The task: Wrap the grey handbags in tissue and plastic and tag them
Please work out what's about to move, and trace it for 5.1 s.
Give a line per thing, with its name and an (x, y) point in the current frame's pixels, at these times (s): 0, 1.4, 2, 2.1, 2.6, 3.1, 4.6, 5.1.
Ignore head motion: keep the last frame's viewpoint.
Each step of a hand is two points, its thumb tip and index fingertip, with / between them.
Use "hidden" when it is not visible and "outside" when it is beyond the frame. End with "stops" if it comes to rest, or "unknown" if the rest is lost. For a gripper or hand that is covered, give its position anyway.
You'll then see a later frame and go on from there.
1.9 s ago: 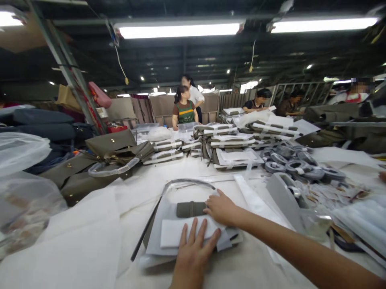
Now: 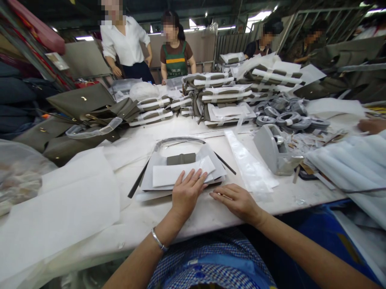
left hand: (205, 184)/(207, 174) (202, 184)/(208, 174) (203, 185)/(208, 174) (204, 185)/(208, 175) (203, 184)/(207, 176) (202, 188)/(207, 176) (201, 185)/(205, 182) (201, 185)/(205, 182)
right hand: (219, 197)/(211, 194) (213, 195)/(211, 196) (214, 191)/(208, 192) (214, 189)/(207, 189) (210, 180)/(207, 182) (208, 180)/(209, 180) unknown

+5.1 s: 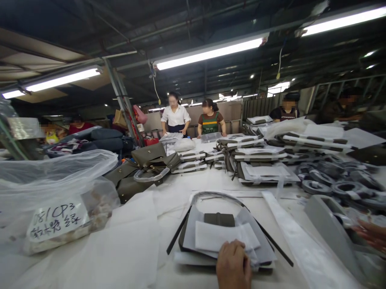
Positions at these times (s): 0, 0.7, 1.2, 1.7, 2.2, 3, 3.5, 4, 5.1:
left hand: (242, 262)/(248, 261) (246, 257)/(248, 260) (247, 257)/(248, 260) (248, 257)/(248, 261) (247, 256)/(247, 260) (243, 255)/(245, 254) (243, 256)/(246, 255) (244, 257)/(247, 255) (246, 262)/(247, 255)

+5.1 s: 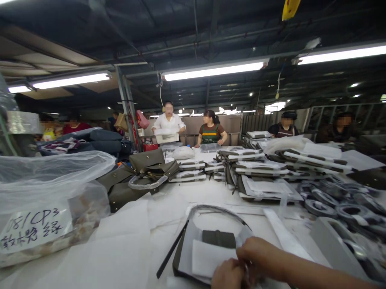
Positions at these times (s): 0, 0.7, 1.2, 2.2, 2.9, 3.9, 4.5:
grey handbag wrapped in white tissue: (217, 252) (219, 254) (219, 250) (215, 246) (215, 235) (211, 221) (243, 269)
translucent plastic strip: hidden hidden hidden hidden (316, 283) outside outside
left hand: outside/(251, 284) (246, 281)/(247, 281) (232, 288)/(238, 271) (204, 283)/(203, 252) (200, 273)/(202, 249) (195, 254)/(193, 232) outside
right hand: (253, 275)/(243, 261) (246, 250)/(241, 245) outside/(246, 268) outside (305, 267)/(299, 265) (213, 278)/(213, 246) outside

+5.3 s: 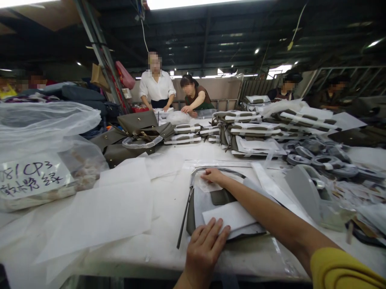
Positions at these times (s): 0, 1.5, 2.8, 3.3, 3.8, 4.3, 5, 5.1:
grey handbag wrapped in white tissue: (224, 209) (232, 208) (231, 205) (231, 206) (231, 204) (231, 204) stops
translucent plastic strip: (209, 183) (212, 210) (212, 244) (211, 257) (214, 262) (217, 260) (213, 215) (213, 216)
left hand: (221, 239)/(230, 228) (216, 238)/(215, 221) (214, 233)/(220, 216) (214, 234)/(219, 216) (215, 235)/(219, 217) (213, 233)/(220, 219) (209, 232)/(215, 220) (209, 232)/(215, 221)
right hand: (200, 177)/(203, 179) (226, 236)/(213, 233) (226, 261)/(217, 245) (223, 265)/(221, 264) (226, 272)/(219, 265) (235, 265)/(224, 266) (221, 216)/(217, 219) (219, 215)/(218, 218)

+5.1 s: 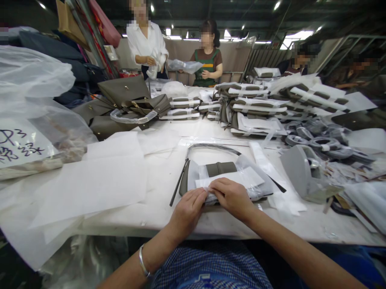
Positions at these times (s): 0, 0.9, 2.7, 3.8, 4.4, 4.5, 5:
translucent plastic strip: (207, 189) (206, 186) (202, 181) (201, 182) (206, 189) (204, 189) (201, 188)
left hand: (201, 203)/(208, 193) (200, 201)/(209, 192) (201, 200)/(209, 189) (203, 203)/(205, 190) (202, 209)/(207, 180) (203, 209)/(206, 180) (212, 213)/(204, 181)
right hand: (213, 188)/(211, 191) (209, 186)/(211, 187) (382, 204)/(373, 205) (337, 237)/(324, 229) (215, 208)/(219, 199) (213, 206)/(216, 197) (210, 202)/(210, 195)

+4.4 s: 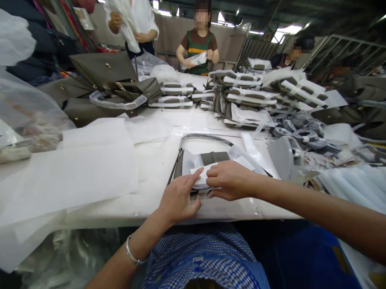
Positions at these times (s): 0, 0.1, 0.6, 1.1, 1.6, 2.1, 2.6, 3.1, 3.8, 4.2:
translucent plastic strip: (201, 178) (199, 178) (196, 177) (197, 177) (197, 178) (201, 177) (202, 172) (202, 168) (200, 174) (195, 172)
left hand: (197, 197)/(203, 169) (198, 197)/(202, 169) (207, 200)/(200, 170) (199, 190)/(198, 172) (199, 191)/(196, 175) (198, 191)/(199, 181) (199, 189)/(203, 177) (201, 189)/(203, 175) (192, 182)/(190, 165) (182, 149)/(175, 148)
right hand: (210, 195)/(214, 187) (209, 193)/(211, 185) (206, 190)/(205, 183) (208, 182)/(208, 185) (203, 179)/(200, 177) (196, 171)/(199, 163) (200, 173)/(196, 163) (203, 183)/(200, 169) (233, 171)/(228, 158) (247, 156)/(246, 149)

